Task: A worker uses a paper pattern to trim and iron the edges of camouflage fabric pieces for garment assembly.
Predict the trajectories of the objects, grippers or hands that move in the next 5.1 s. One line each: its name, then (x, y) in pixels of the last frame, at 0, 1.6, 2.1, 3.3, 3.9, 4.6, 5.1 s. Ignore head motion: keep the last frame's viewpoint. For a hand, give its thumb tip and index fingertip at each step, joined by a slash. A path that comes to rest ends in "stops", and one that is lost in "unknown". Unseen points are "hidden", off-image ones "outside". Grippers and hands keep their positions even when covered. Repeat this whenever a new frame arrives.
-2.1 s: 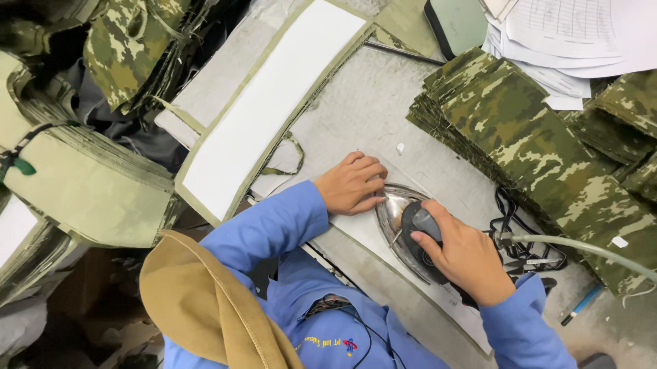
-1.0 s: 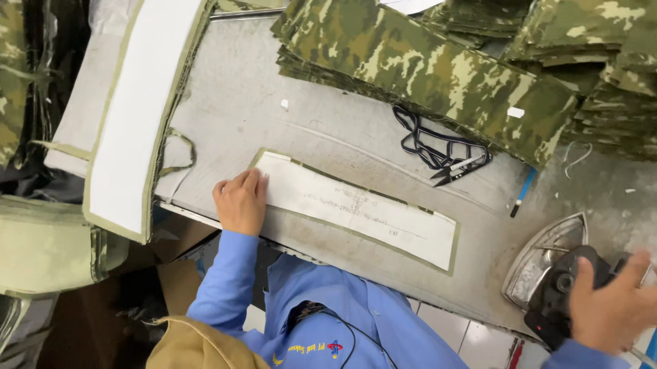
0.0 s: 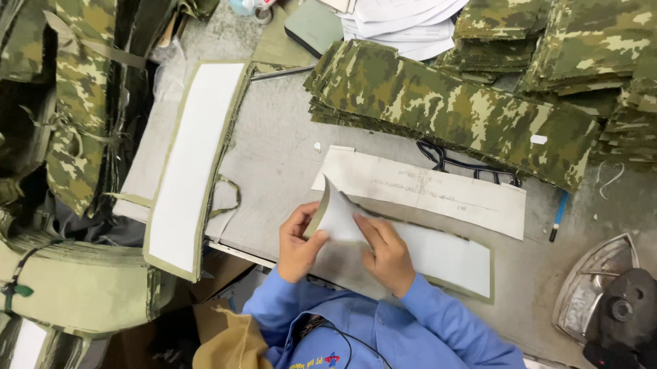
camouflage fabric piece with white backing: (402, 246) (448, 114) stops
camouflage fabric piece with white backing: (193, 164) (193, 164) (201, 154) (469, 269) (493, 263) (486, 259) (476, 257)
small white sticker: hidden hidden hidden hidden hidden (559, 249) (463, 245)
left hand: (328, 233)/(323, 200) (149, 343)/(150, 327) (192, 186)/(161, 194) (427, 250)/(434, 227) (476, 253)/(488, 247) (462, 241)/(466, 236) (443, 233)/(442, 226)
right hand: (358, 245)/(362, 213) (489, 204)/(487, 199) (488, 200)/(487, 199) (415, 285)/(442, 258) (485, 251)/(496, 242) (556, 252)/(554, 251) (446, 264)/(455, 249)

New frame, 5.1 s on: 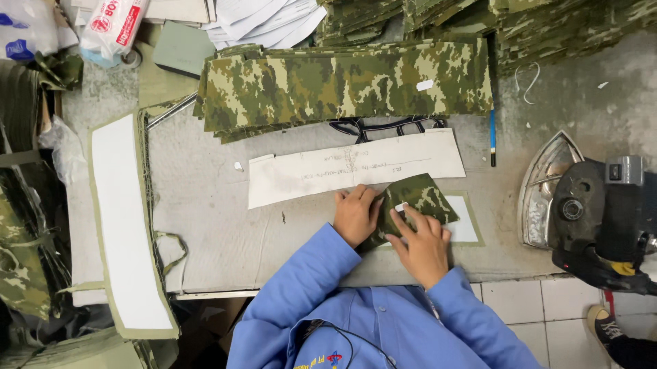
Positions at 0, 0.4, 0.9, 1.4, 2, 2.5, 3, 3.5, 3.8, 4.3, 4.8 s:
white paper pattern with handwriting: (355, 167) (355, 167) (355, 167) (352, 178) (349, 229) (353, 227) (344, 229) (331, 227) (334, 227) (339, 227) (341, 226)
black thread snips with lanyard: hidden hidden hidden hidden (418, 148) (415, 152) (308, 179) (274, 187) (275, 185) (424, 168) (421, 176)
camouflage fabric piece with white backing: (421, 212) (363, 231) (350, 229) (349, 230) (349, 230) (349, 230) (349, 230) (344, 227) stops
left hand: (381, 202)/(378, 195) (271, 224)/(298, 214) (255, 224)/(234, 214) (229, 202)/(230, 201) (248, 242)/(244, 240) (248, 243)/(245, 239) (247, 240)/(246, 236) (242, 240)/(243, 236) (242, 241)/(242, 237) (310, 226)/(298, 212) (399, 194)/(402, 194)
right hand: (390, 232)/(396, 213) (457, 217)/(483, 200) (449, 212)/(461, 193) (465, 180)/(465, 163) (453, 227)/(451, 216) (422, 156)/(407, 150) (292, 195)/(303, 178) (259, 210)/(261, 185) (264, 205)/(266, 181) (413, 188)/(417, 163) (415, 193)/(415, 170)

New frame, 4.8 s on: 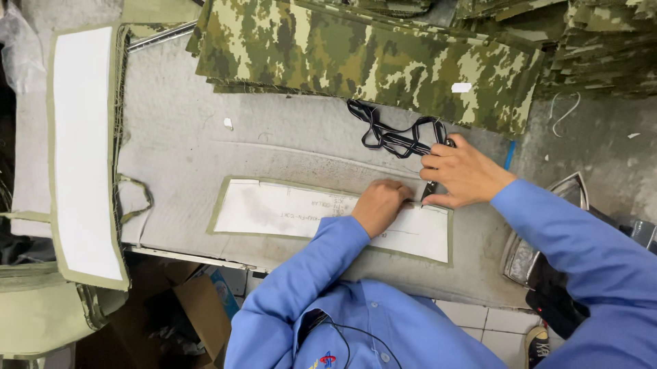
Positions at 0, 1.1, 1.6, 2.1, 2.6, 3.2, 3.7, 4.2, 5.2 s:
steam iron: (549, 256) (520, 259) (435, 237) (351, 209) (341, 206) (311, 201) (330, 211) (327, 206) (328, 205)
white paper pattern with handwriting: (334, 213) (335, 212) (308, 213) (304, 221) (279, 216) (257, 219) (295, 218) (296, 216) (284, 215)
black thread snips with lanyard: (432, 184) (429, 166) stops
camouflage fabric piece with white backing: (334, 215) (336, 213) (311, 213) (308, 222) (286, 218) (263, 221) (299, 222) (300, 219) (286, 219)
left hand: (405, 197)/(408, 198) (412, 215)/(413, 209) (364, 210)/(364, 205) (275, 201)/(285, 194) (255, 191)/(259, 182) (223, 186)/(224, 184) (258, 176)/(270, 173) (271, 172)/(266, 158) (266, 172)/(254, 150)
right hand: (423, 202)/(429, 177) (534, 262)/(562, 244) (433, 247)/(437, 207) (330, 220)/(327, 181) (323, 216)/(319, 177) (288, 212)/(283, 175) (309, 221)/(305, 181) stops

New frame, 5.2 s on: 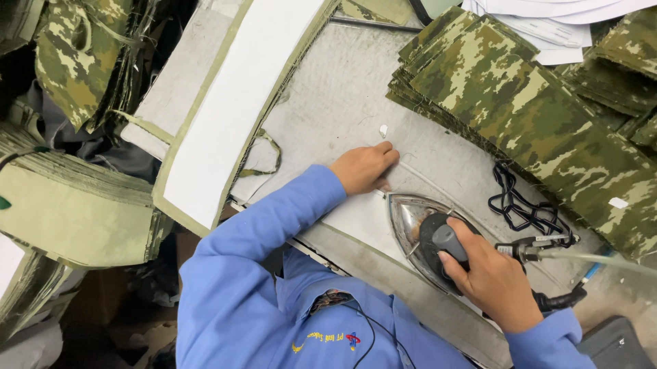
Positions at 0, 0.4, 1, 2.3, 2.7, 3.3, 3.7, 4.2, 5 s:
steam iron: (439, 244) (418, 239) (583, 368) (587, 358) (442, 261) (479, 306) outside outside outside
white paper pattern with handwriting: (390, 234) (387, 245) (454, 275) (489, 197) stops
camouflage fabric piece with white backing: (390, 238) (387, 249) (459, 281) (456, 269) (434, 256) (424, 251) (456, 271) (563, 340) (607, 157)
small white sticker: hidden hidden hidden hidden hidden hidden hidden (530, 300) (630, 203)
left hand: (387, 186)/(389, 162) (359, 167)/(359, 156) (359, 210)/(357, 201) (381, 188)/(390, 183) (381, 186)/(384, 177) (340, 184)/(331, 174) (358, 209)/(337, 217) (503, 279)/(508, 272) (479, 50)/(488, 20)
right hand: (445, 258)/(452, 221) (422, 253)/(424, 216) outside (620, 360)/(626, 364) (447, 272)/(456, 234) (488, 300)/(493, 261) outside (523, 305)/(541, 312) (634, 238)/outside

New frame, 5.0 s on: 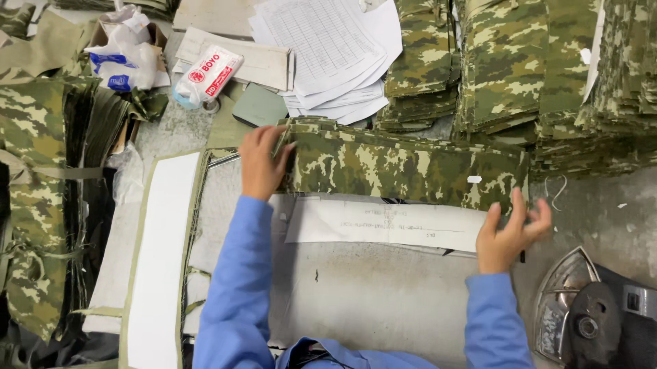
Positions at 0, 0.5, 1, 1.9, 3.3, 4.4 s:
camouflage fabric piece with white backing: (164, 261) (165, 250) (284, 288) (437, 324) (436, 310) (436, 309)
left hand: (293, 145)/(285, 128) (163, 307)/(126, 326) (308, 365)/(309, 350) (364, 285)/(372, 279) (409, 296)/(410, 270) (411, 294)/(414, 268)
right hand: (495, 204)/(514, 190) (420, 256)/(423, 254) (356, 345)/(380, 302) (369, 320)/(369, 297) (419, 294)/(417, 294) (424, 287)/(423, 291)

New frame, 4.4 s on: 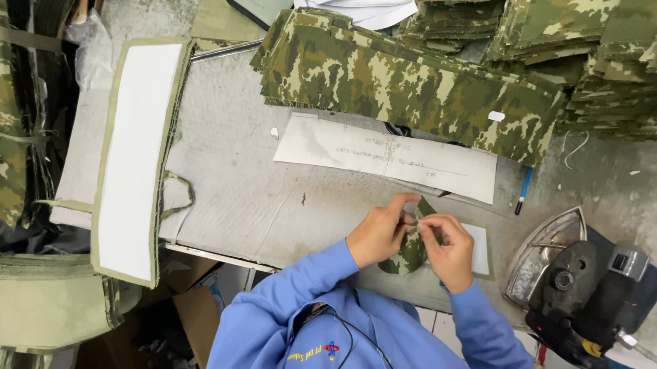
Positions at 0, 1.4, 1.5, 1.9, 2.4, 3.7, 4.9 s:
white paper pattern with handwriting: (386, 156) (386, 156) (386, 156) (386, 156) (395, 158) (362, 227) (314, 217)
black thread snips with lanyard: hidden hidden hidden hidden hidden (468, 177) (289, 161)
camouflage fabric piece with white backing: (431, 244) (421, 250) (394, 246) (367, 231) (362, 230) (362, 230) (351, 225)
left hand: (409, 226)/(418, 200) (364, 226)/(363, 227) (300, 202)/(327, 198) (276, 186)/(272, 180) (286, 137)/(283, 129) (254, 202)/(252, 196) (251, 207)/(258, 198)
right hand: (423, 222)/(421, 225) (480, 245)/(502, 236) (472, 239)/(505, 228) (466, 251)/(478, 239) (497, 196)/(501, 180) (474, 232)/(466, 219) (279, 179)/(291, 159)

